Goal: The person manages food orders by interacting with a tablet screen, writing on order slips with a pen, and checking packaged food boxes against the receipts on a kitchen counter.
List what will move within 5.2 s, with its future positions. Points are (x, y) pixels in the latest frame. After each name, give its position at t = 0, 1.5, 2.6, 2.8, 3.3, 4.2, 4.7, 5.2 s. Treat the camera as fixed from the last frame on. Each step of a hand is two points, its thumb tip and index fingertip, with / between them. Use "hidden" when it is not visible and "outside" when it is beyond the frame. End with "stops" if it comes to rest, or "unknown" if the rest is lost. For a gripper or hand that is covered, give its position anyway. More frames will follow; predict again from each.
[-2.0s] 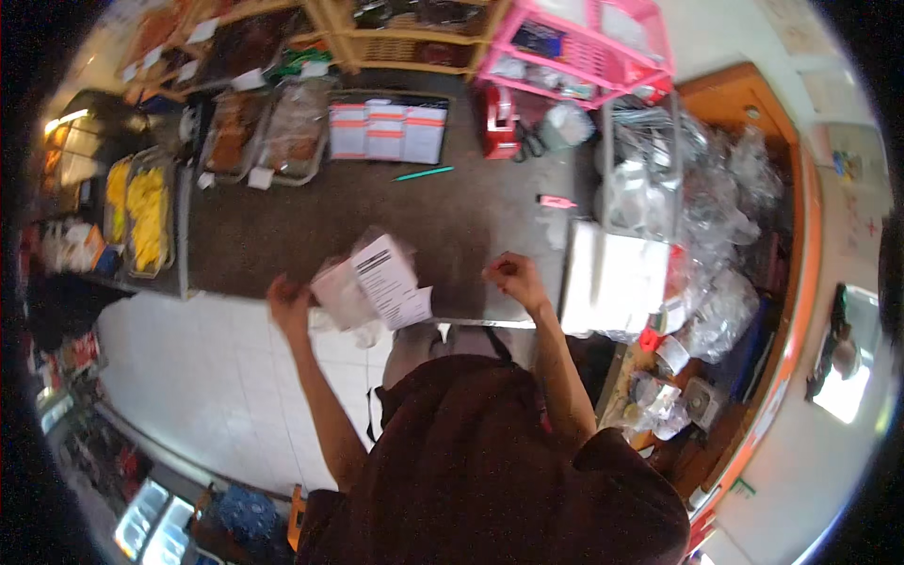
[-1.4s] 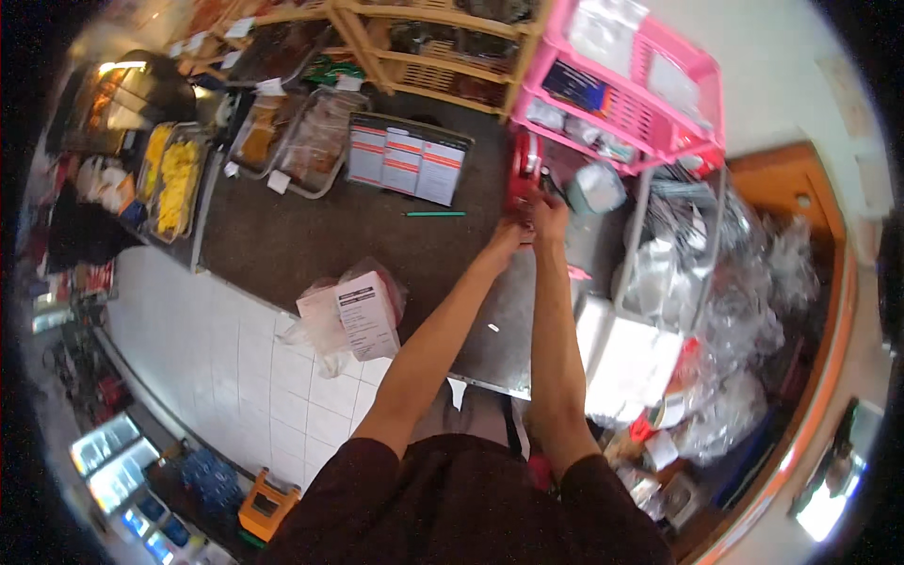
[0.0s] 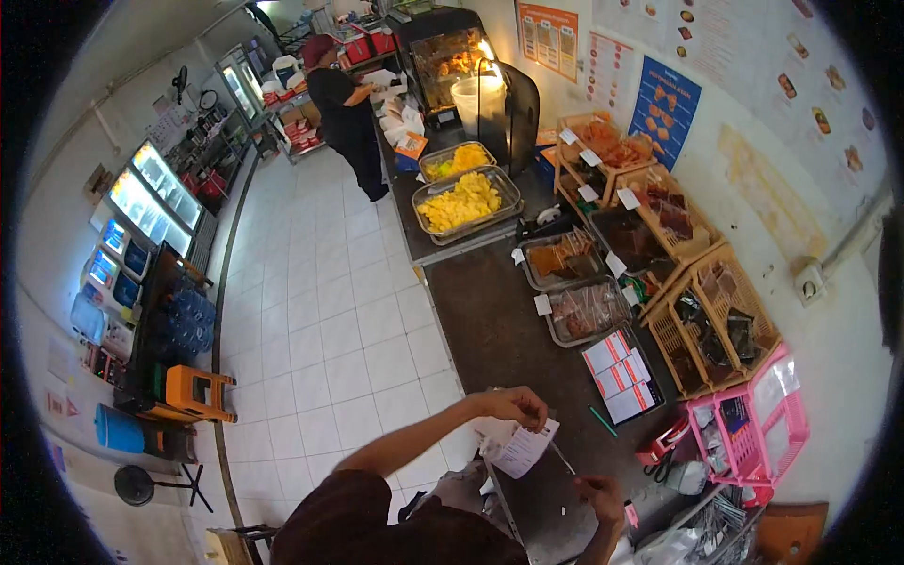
plastic-bagged food order with receipt: (510, 441) outside outside outside hidden hidden hidden hidden
left hand: (538, 423)/(539, 424) (570, 564)/(575, 557) outside (513, 514)/(519, 505) (430, 401)/(433, 401) (521, 386)/(522, 385) stops
right hand: (581, 481)/(578, 480) outside outside outside/(584, 560) (565, 415)/(586, 408) (578, 403)/(604, 395) (557, 402)/(576, 392) (554, 402)/(569, 393)

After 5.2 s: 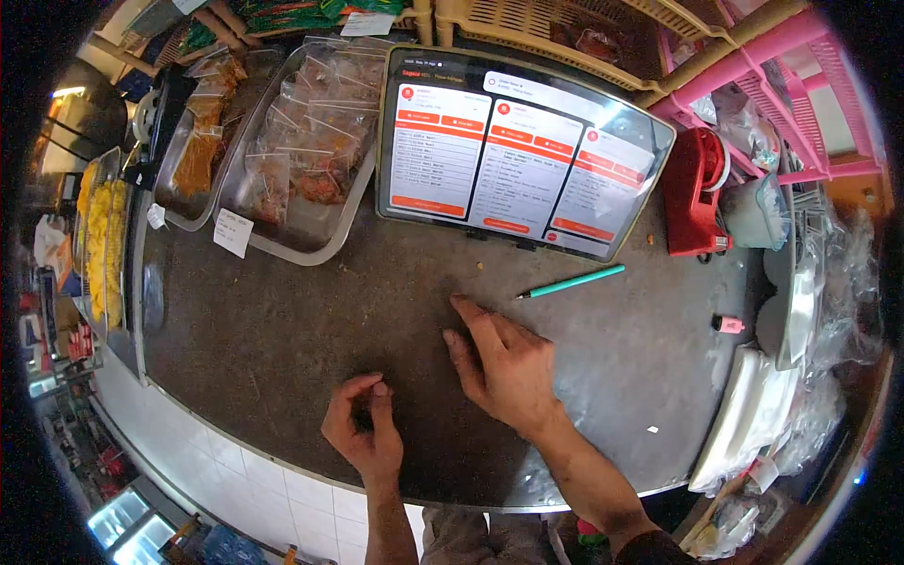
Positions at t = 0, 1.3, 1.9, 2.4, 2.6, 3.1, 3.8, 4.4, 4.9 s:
left hand: (377, 386)/(375, 379) outside/(606, 405) outside/(698, 419) outside/(731, 495) outside/(732, 497) outside/(731, 505) unknown
right hand: (456, 339)/(461, 297) (456, 289)/(504, 223) (449, 302)/(487, 228) (429, 297)/(460, 212) (424, 303)/(456, 217) (444, 293)/(503, 217) (480, 242)/(541, 183) (478, 255)/(538, 191) (486, 276)/(539, 210)

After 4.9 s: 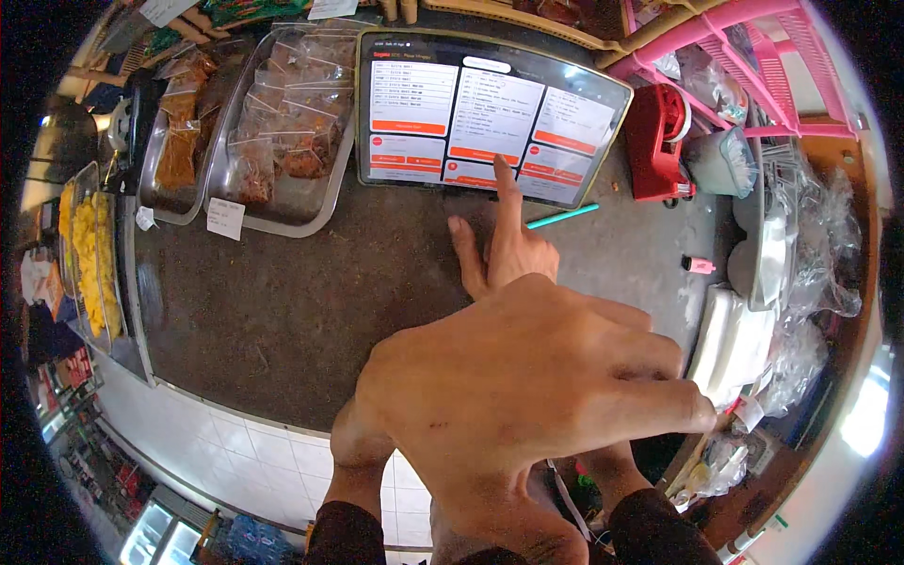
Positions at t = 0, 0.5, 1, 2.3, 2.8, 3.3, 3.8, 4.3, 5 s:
left hand: outside/(688, 399) (214, 158)/(284, 112) (470, 237)/(454, 243) (463, 236)/(450, 240) (465, 236)/(451, 241) (469, 234)/(455, 240) (467, 231)/(452, 232) (320, 507)/(328, 500) (115, 425)/(118, 418)
right hand: (455, 230)/(499, 165) (465, 225)/(496, 161) (553, 226)/(575, 190) (536, 231)/(562, 192) (537, 230)/(575, 191) (541, 231)/(580, 190) (547, 221)/(579, 193) (448, 420)/(451, 403) (57, 346)/(47, 310)

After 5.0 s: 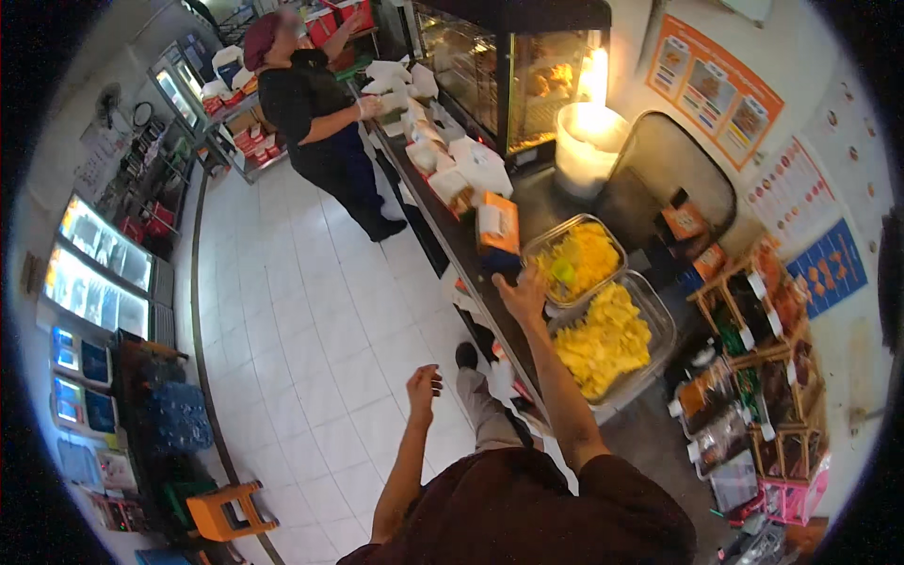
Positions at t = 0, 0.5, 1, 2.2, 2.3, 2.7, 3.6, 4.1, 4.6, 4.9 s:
orange Mang Katsu food box: (497, 233) (515, 234) (498, 235) (484, 282) (487, 299) (484, 374) (651, 509) (654, 497) (671, 515) (671, 515)
long white order slip: hidden (412, 246) (443, 233) (418, 247) (416, 256) (441, 303) (608, 488) (614, 538) (675, 555) (702, 548)
left hand: (430, 370)/(436, 370) (430, 251)/(430, 251) (445, 242)/(446, 237) (429, 267)/(430, 266) (427, 273)/(424, 273) (445, 313)/(444, 312) (614, 474)/(610, 474) (616, 522)/(613, 519) (668, 553)/(667, 541) (703, 542)/(703, 533)
right hand: (496, 280)/(529, 259) (484, 219)/(506, 203) (465, 226)/(484, 216) (462, 298)/(468, 298) (470, 325)/(475, 325) (469, 399)/(465, 400) (645, 534)/(651, 529) (687, 493)/(683, 493) (701, 549)/(711, 536) (684, 562)/(678, 561)

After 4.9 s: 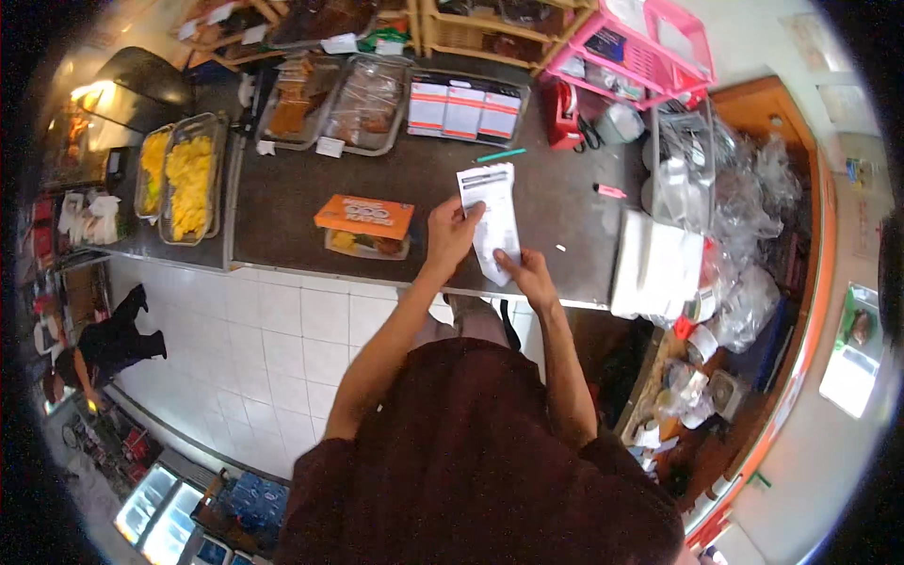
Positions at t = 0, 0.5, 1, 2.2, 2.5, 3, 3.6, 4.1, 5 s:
green pen: (500, 155) (504, 156) (532, 239) (501, 242) (493, 244) (497, 239) (527, 233) (541, 255) (499, 248)
left hand: (478, 212)/(473, 201) (480, 254)/(471, 227) (481, 259)/(466, 222) (478, 256)/(465, 220) (474, 258)/(463, 221) (476, 262)/(460, 218) (483, 256)/(461, 217) (483, 250)/(460, 213) (406, 275)/(399, 266)
right hand: (494, 253)/(493, 256) (488, 160)/(497, 173) (519, 243)/(520, 242) (487, 244)/(491, 241) (478, 240)/(482, 239) (476, 235)/(483, 234) (518, 228)/(517, 228) (532, 249)/(530, 255) (490, 244)/(507, 239)

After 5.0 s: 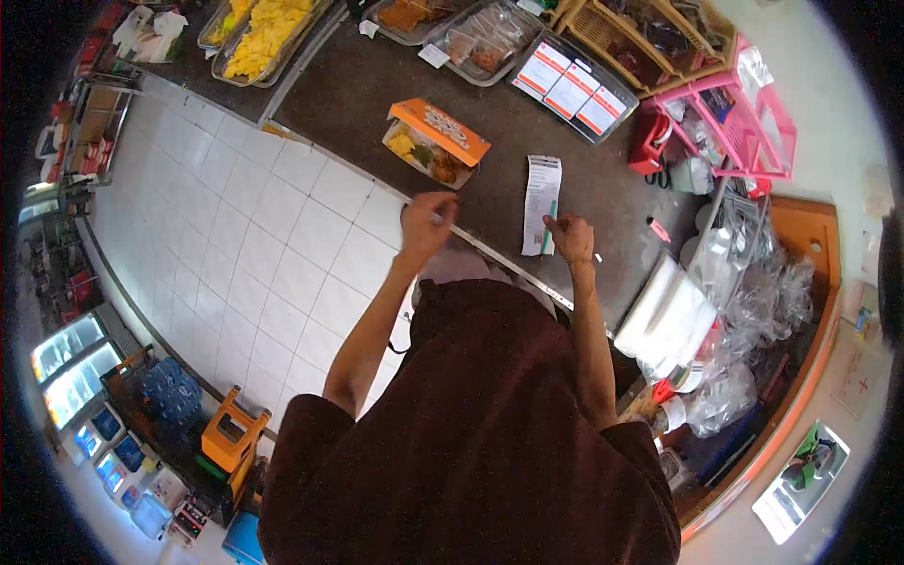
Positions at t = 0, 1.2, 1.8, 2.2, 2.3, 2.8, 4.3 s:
left hand: (451, 208)/(448, 195) (389, 137)/(396, 132) (392, 161)/(404, 136) (414, 171)/(430, 156) (410, 168)/(425, 157) (405, 166)/(418, 159) (414, 170)/(429, 160)
right hand: (539, 222)/(554, 226) (481, 184)/(486, 176) (452, 199)/(464, 174) (475, 208)/(485, 180) (555, 192)/(559, 180) (654, 151)/(649, 157) (471, 249)/(472, 243)

